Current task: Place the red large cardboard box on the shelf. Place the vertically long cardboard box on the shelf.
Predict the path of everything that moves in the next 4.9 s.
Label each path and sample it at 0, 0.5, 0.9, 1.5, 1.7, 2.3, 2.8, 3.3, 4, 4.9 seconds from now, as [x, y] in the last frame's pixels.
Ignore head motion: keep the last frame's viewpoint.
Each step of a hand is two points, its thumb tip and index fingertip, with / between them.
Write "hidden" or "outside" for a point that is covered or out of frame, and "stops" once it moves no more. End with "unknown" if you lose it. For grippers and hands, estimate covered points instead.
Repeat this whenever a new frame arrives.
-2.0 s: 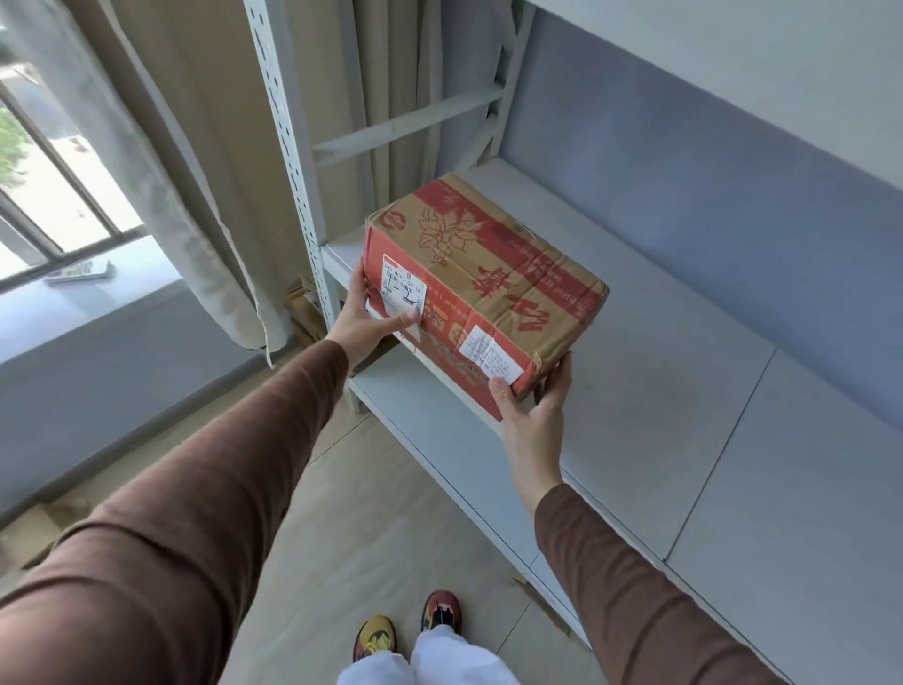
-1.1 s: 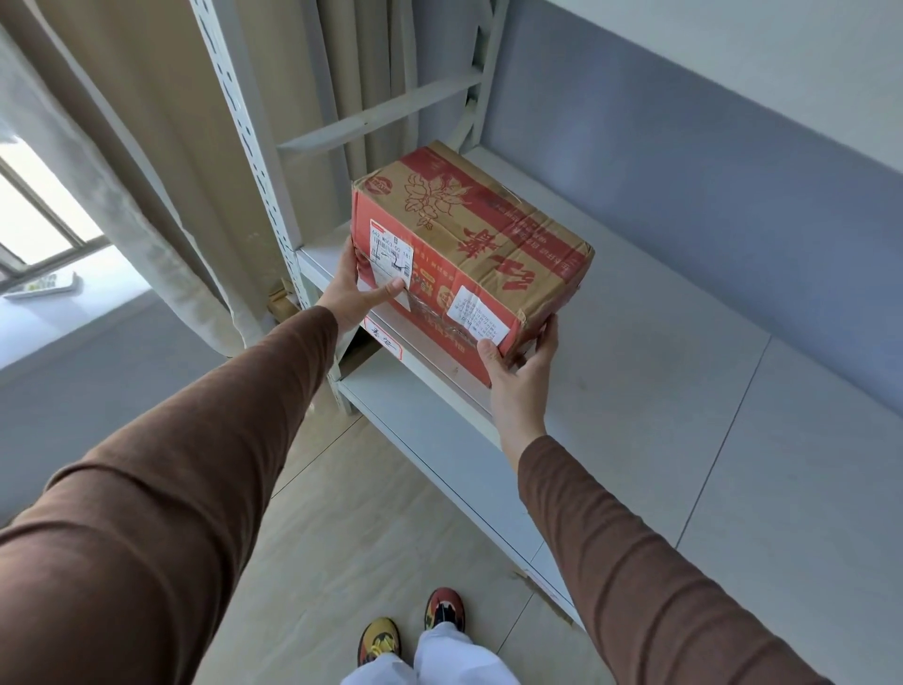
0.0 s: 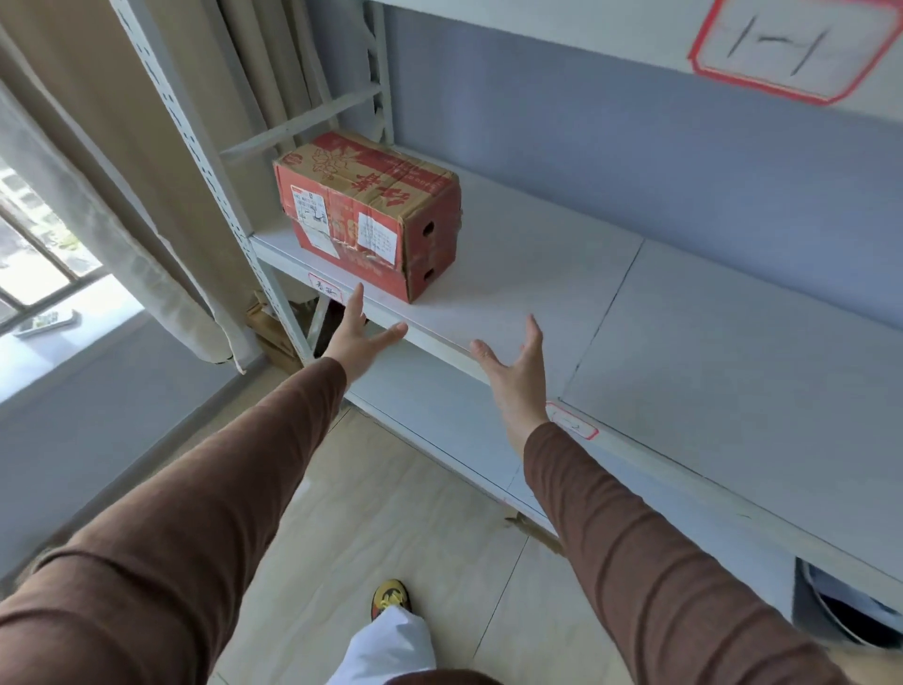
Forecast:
left hand: [408, 323]/[360, 284] [611, 551]/[575, 463] outside/[713, 672] outside outside outside outside outside unknown
right hand: [474, 339]/[529, 313] [669, 566]/[711, 501] outside outside outside outside outside outside unknown

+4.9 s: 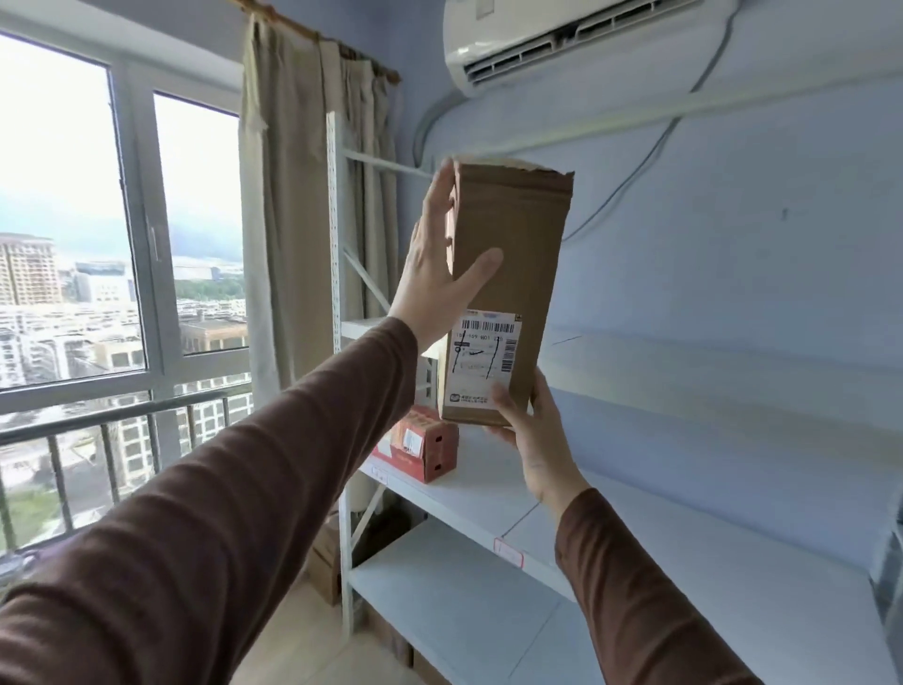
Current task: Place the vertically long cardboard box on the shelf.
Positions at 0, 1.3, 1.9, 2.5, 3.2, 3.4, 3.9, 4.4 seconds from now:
tall narrow cardboard box: [497, 294] [403, 278] [425, 280] stops
left hand: [495, 249]/[448, 170] [384, 322]/[383, 298] [406, 318]/[409, 302] [407, 318]/[407, 294] [402, 323]/[390, 293] [406, 337]/[401, 304] [447, 403]/[447, 365] [469, 527]/[476, 476]
right hand: [489, 383]/[506, 358] [393, 317]/[411, 306] [413, 316]/[432, 306] [412, 317]/[434, 306] [409, 321]/[433, 300] [412, 331]/[435, 310] [454, 399]/[476, 372] [486, 531]/[523, 498]

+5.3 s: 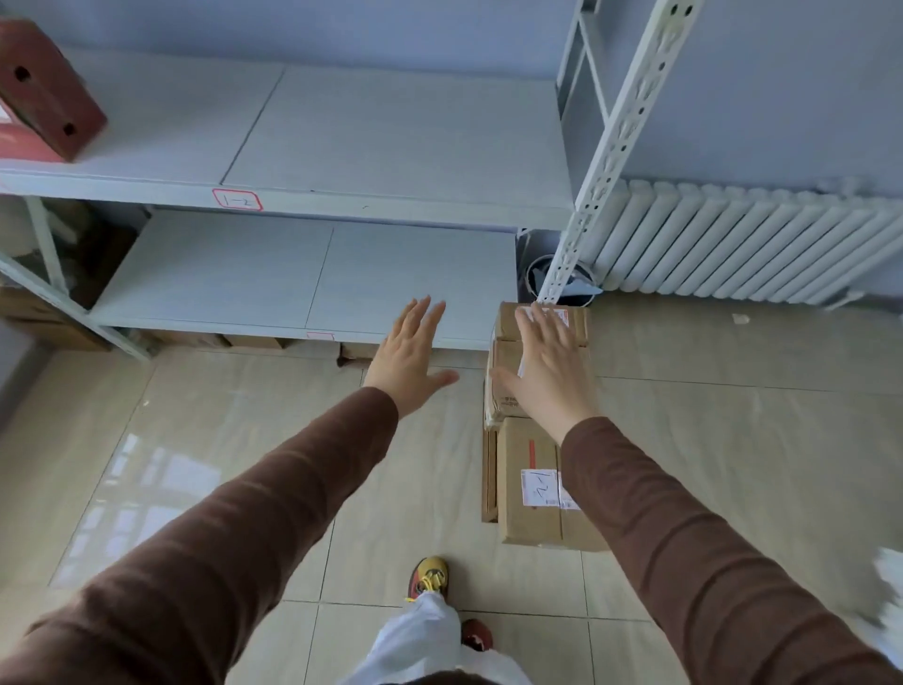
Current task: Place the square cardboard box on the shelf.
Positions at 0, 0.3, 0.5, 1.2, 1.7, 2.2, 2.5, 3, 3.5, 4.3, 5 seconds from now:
square cardboard box marked 1-2: [543, 484] [543, 484] [543, 484] [537, 483] [468, 467] [225, 198] outside outside outside [74, 145] [148, 126]
left hand: [456, 368]/[437, 298] [487, 400]/[463, 344] [507, 437]/[479, 389] [531, 502]/[497, 477] [478, 508]/[425, 486] [202, 338]/[37, 291] outside outside [21, 188]/outside outside/[24, 224] [50, 145]/[83, 162]
right hand: [494, 361]/[524, 305] [535, 394]/[565, 344] [564, 428]/[584, 383] [583, 492]/[608, 463] [536, 477]/[556, 429] [351, 240]/[391, 134] [173, 63]/outside outside outside [85, 70]/[27, 27] [133, 71]/[107, 41]

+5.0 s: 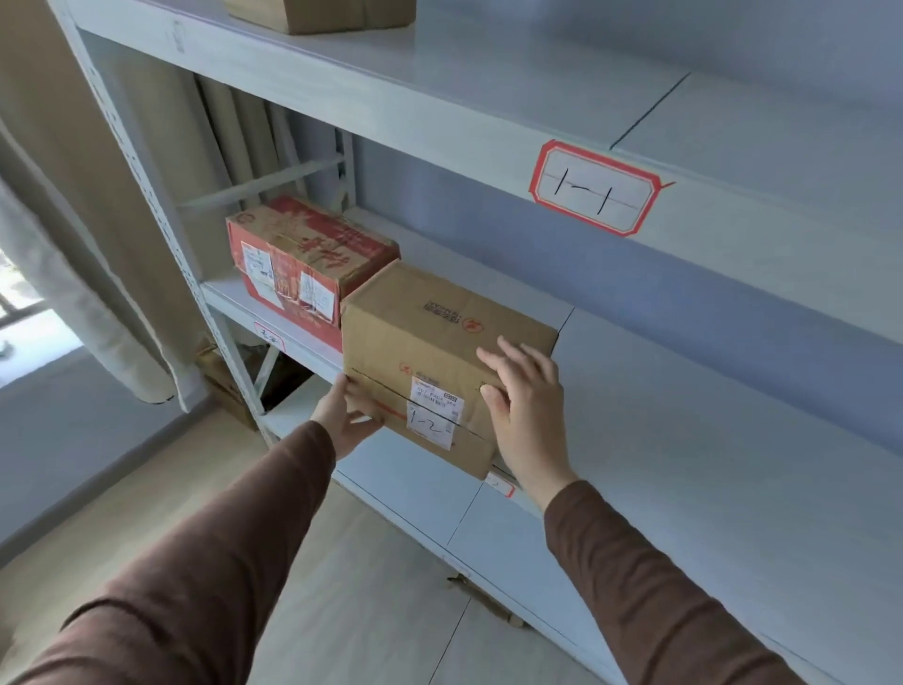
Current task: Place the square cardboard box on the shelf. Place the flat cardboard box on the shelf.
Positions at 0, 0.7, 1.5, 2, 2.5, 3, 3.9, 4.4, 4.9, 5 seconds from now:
square cardboard box marked 1-2: [440, 364] [448, 348] [456, 327] [451, 341] stops
left hand: [353, 371]/[367, 384] [382, 399]/[368, 368] [396, 373]/[381, 346] [396, 383]/[360, 347] [496, 479]/[475, 431] outside outside outside outside outside
right hand: [491, 384]/[484, 351] [448, 432]/[512, 409] [467, 413]/[523, 388] [473, 423]/[531, 402] [529, 501]/[597, 486] outside outside outside outside outside

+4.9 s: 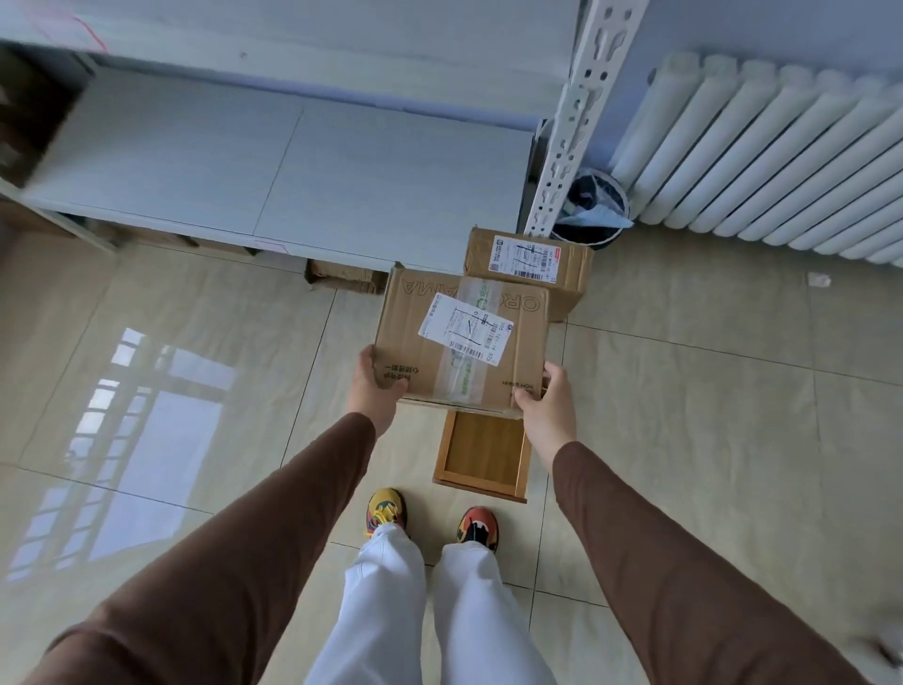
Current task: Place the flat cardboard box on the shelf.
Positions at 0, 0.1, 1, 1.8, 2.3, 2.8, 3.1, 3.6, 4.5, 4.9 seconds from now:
flat cardboard box with green-printed tape: [461, 339] [436, 314] hidden hidden hidden hidden hidden hidden hidden hidden
left hand: [400, 384]/[375, 348] [370, 368]/[338, 330] unknown
right hand: [517, 389]/[540, 363] [498, 368]/[523, 336] unknown

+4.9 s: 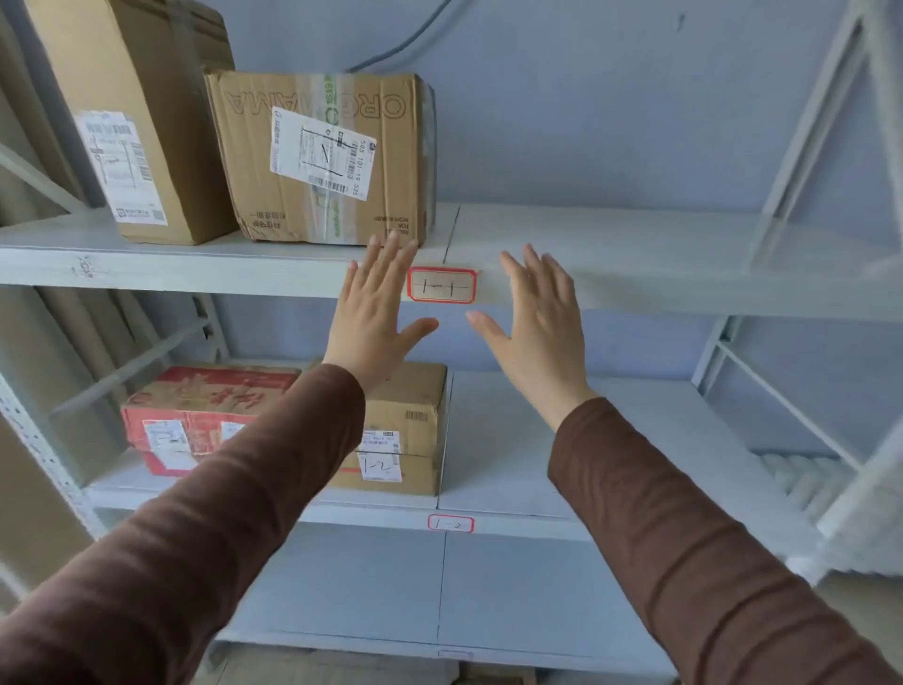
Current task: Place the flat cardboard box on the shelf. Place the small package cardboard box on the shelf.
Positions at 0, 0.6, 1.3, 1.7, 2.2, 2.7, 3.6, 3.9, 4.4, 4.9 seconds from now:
small cardboard package: hidden [717, 666] [717, 666] [717, 666] [712, 662] [703, 647] [671, 394] [648, 288] [576, 144] [544, 172]
left hand: [432, 315]/[409, 242] [721, 569]/[706, 484] outside/[758, 604] outside/[748, 666] [763, 671]/[716, 655] [791, 682]/[747, 663] outside outside [726, 76]/outside [632, 106]/outside
right hand: [474, 307]/[511, 256] [783, 557]/[800, 491] [899, 679]/[898, 630] outside/[893, 662] [836, 676]/[836, 664] outside/[862, 661] outside outside [756, 274]/[773, 215] [614, 270]/[641, 225]

